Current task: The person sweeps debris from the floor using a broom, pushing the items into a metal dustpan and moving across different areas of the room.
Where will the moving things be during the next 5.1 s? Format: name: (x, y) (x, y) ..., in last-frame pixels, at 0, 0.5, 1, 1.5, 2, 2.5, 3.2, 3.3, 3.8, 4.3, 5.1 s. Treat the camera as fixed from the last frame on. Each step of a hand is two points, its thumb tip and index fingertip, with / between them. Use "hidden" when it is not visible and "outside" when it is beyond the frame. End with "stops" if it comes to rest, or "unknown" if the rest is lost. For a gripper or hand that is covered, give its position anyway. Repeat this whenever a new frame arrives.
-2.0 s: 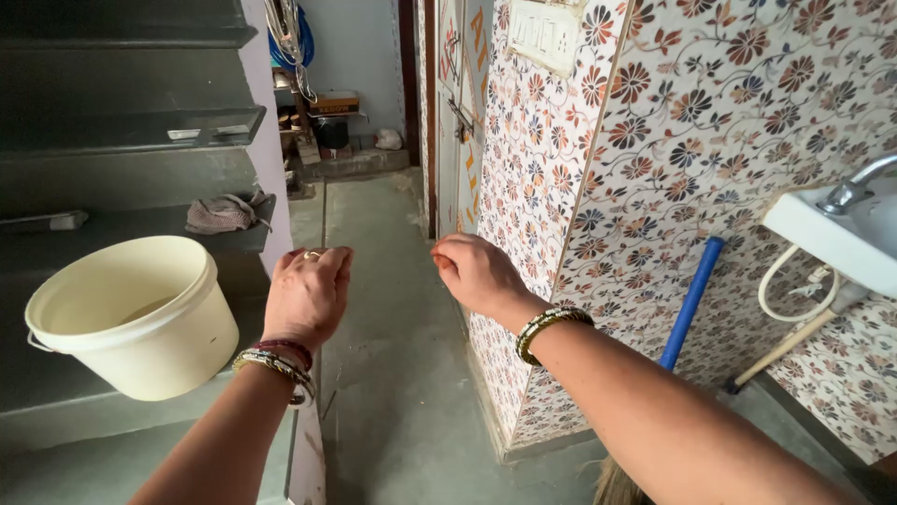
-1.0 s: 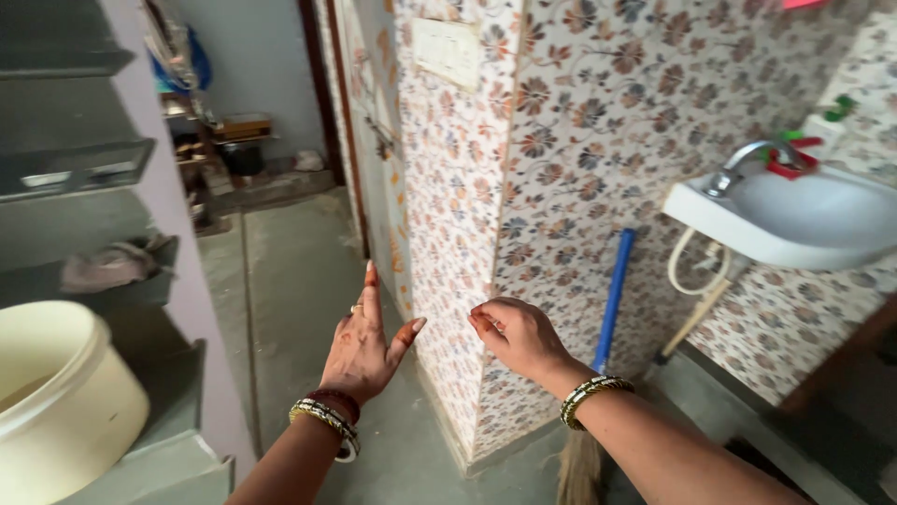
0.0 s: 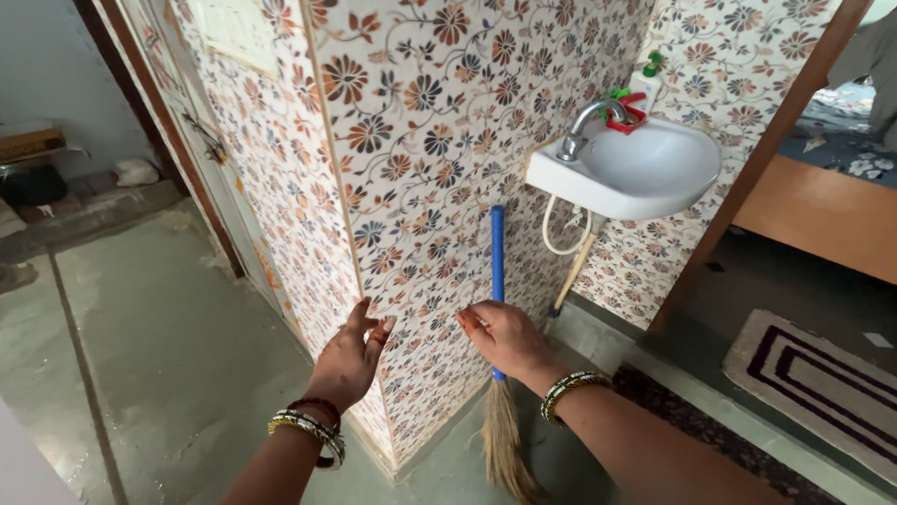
grass broom with blue handle: (499, 370) (499, 370) (512, 315) (506, 319) (507, 314) (513, 325) (531, 352) (532, 358) (587, 346) (603, 368) (614, 371)
left hand: (389, 322)/(363, 298) (454, 280)/(429, 266) (476, 271)/(451, 258) (486, 272)/(463, 257) (487, 274)/(468, 254) (489, 283)/(468, 259) (527, 304)/(526, 286) (535, 305)/(532, 293) (608, 334)/(612, 314) (611, 372)/(641, 345) (612, 478)/(674, 458)
right hand: (460, 317)/(470, 326) (494, 277)/(502, 261) (496, 269)/(505, 243) (492, 271)/(499, 245) (485, 252)/(497, 242) (490, 264)/(495, 266) (532, 296)/(523, 294) (536, 298)/(529, 307) (599, 329)/(577, 326) (601, 338)/(580, 339) (599, 366)/(602, 387)

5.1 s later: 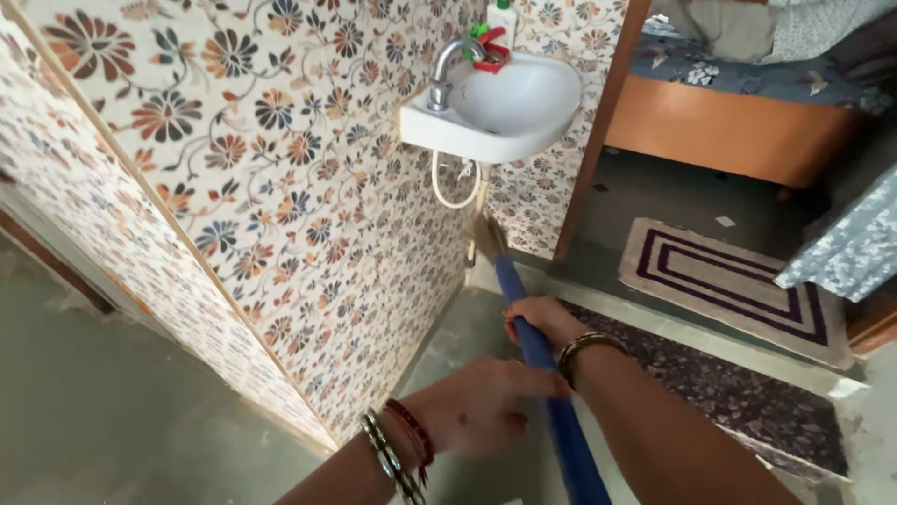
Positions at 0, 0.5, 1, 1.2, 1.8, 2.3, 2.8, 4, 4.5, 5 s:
grass broom with blue handle: (521, 311) (528, 357) (494, 401) (506, 411) (479, 454) (326, 501) (84, 428) outside outside outside
left hand: (518, 425)/(569, 390) (405, 426)/(394, 395) (372, 456)/(361, 426) (372, 458)/(360, 430) (384, 473)/(378, 440) (284, 487)/(274, 456) (73, 493)/(64, 466) outside outside outside
right hand: (506, 312)/(512, 330) (541, 398)/(546, 400) (532, 457)/(534, 446) (559, 465)/(554, 441) (553, 454)/(536, 449) (421, 465)/(377, 460) (212, 444)/(179, 403) outside outside outside

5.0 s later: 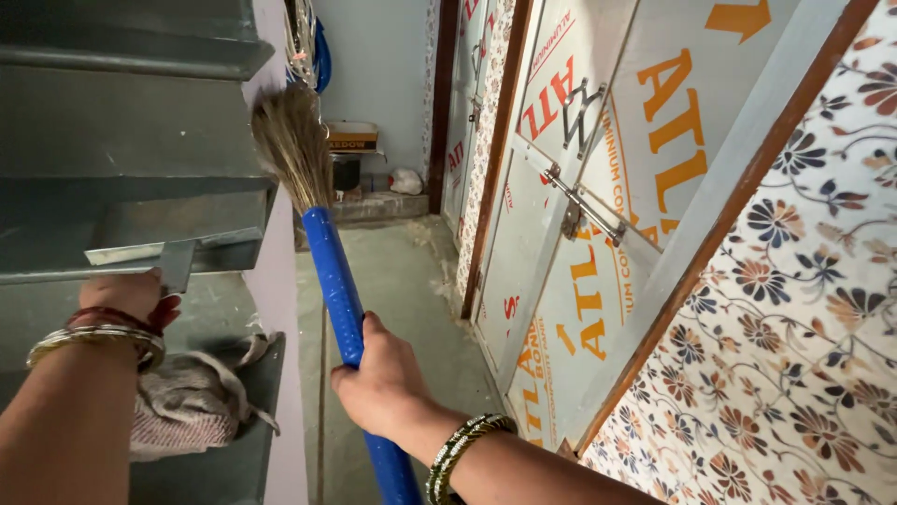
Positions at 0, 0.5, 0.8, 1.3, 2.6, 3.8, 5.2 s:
grass broom with blue handle: (329, 260) (370, 284) (422, 313) outside outside hidden outside
metal dustpan: (179, 227) (187, 226) (229, 268) (408, 499) outside outside outside
left hand: (156, 278)/(160, 284) (201, 294)/(211, 274) (280, 308)/(291, 309) outside outside outside outside
right hand: (339, 368)/(364, 323) (408, 412)/(420, 354) (473, 465)/(485, 386) outside unknown

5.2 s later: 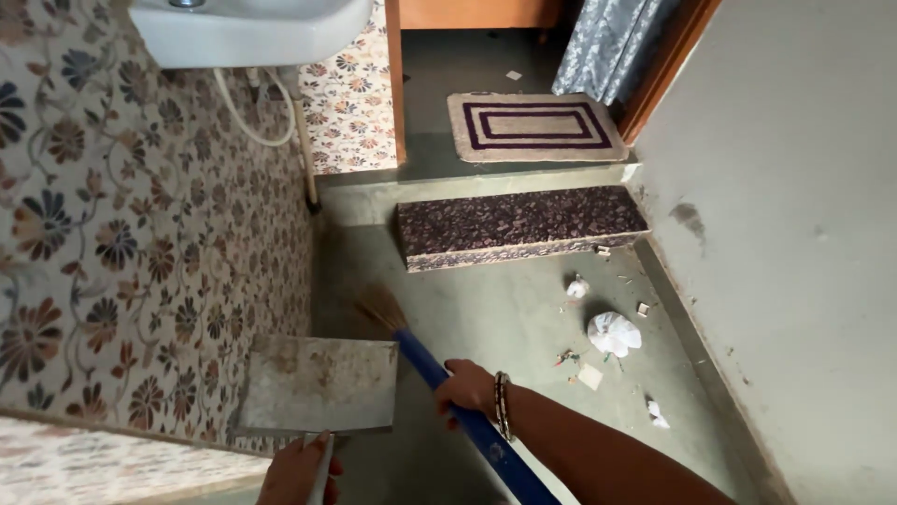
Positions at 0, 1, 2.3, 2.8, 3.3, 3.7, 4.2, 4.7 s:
grass broom with blue handle: (423, 361) (395, 319) (362, 300) (354, 297) (382, 306) (365, 298) (355, 343) (405, 347)
metal dustpan: (320, 386) (311, 329) (316, 256) (295, 263) (297, 273) (301, 267) (316, 268) (334, 278)
left hand: (323, 434)/(331, 461) (325, 348)/(329, 362) (319, 286)/(326, 298) (304, 294)/(310, 300) (306, 302)/(309, 306) (305, 298)/(312, 305) (318, 301)/(325, 310) (332, 312)/(338, 323)
right hand: (439, 403)/(440, 378) (406, 360)/(410, 345) (354, 312)/(361, 307) (341, 344)/(358, 328) (364, 344)/(383, 333) (349, 341)/(361, 333) (357, 397)/(369, 382) (398, 413)/(414, 389)

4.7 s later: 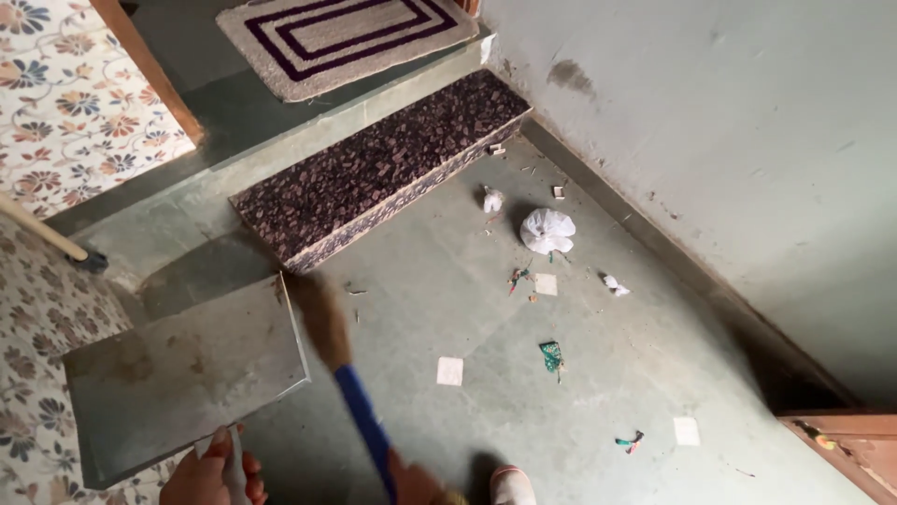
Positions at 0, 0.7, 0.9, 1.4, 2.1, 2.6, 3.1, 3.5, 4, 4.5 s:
grass broom with blue handle: (356, 397) (473, 350) (459, 354) (468, 383) (500, 237) (489, 190) (459, 175) (461, 194) (460, 164) (504, 152)
metal dustpan: (189, 376) (223, 354) (252, 334) (285, 295) (368, 200) (382, 164) (355, 145) (383, 83) outside outside
left hand: (219, 430)/(239, 433) (257, 407)/(264, 405) (283, 387)/(289, 387) (306, 344)/(312, 350) (378, 252)/(381, 267) (383, 206)/(387, 225) (351, 182)/(357, 203) (371, 117)/(379, 141) (384, 20)/(391, 52) (399, 25)/(405, 56)
right hand: (400, 491)/(397, 439) (508, 442)/(504, 398) (507, 453)/(500, 405) (527, 454)/(515, 421) (561, 307)/(554, 282) (520, 240)/(521, 241) (480, 211)/(482, 198) (488, 224)/(479, 201) (484, 199)/(485, 183) (517, 183)/(519, 167)

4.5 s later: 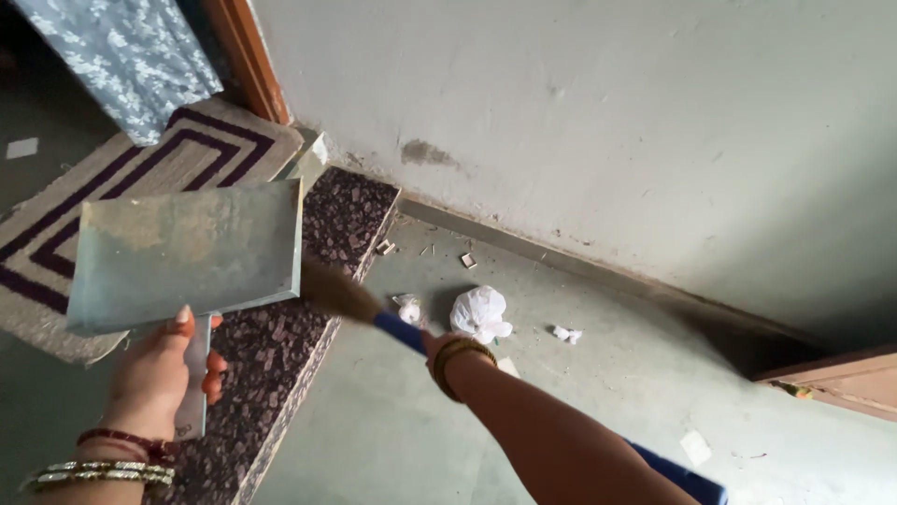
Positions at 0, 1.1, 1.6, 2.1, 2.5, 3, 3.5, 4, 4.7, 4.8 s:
grass broom with blue handle: (404, 332) (400, 272) (437, 262) (434, 304) (514, 328) (680, 426) (748, 468) (716, 480) outside outside
metal dustpan: (189, 255) (290, 214) (289, 220) (363, 218) (443, 220) (626, 295) (721, 324) (761, 343) (785, 455) (782, 465)
left hand: (187, 308)/(220, 328) (283, 256)/(301, 276) (275, 263)/(290, 276) (340, 269)/(350, 287) (409, 271)/(417, 294) (449, 285)/(454, 299) (590, 250)/(595, 262) (650, 232)/(649, 248) (716, 419)/(664, 450) (722, 450)/(677, 473)
right hand: (437, 369)/(429, 336) (414, 310)/(419, 287) (426, 278)/(429, 281) (438, 240)/(426, 284) (508, 275)/(496, 298) (683, 372)/(659, 389) (771, 420)/(734, 428) (771, 442)/(734, 441) outside outside

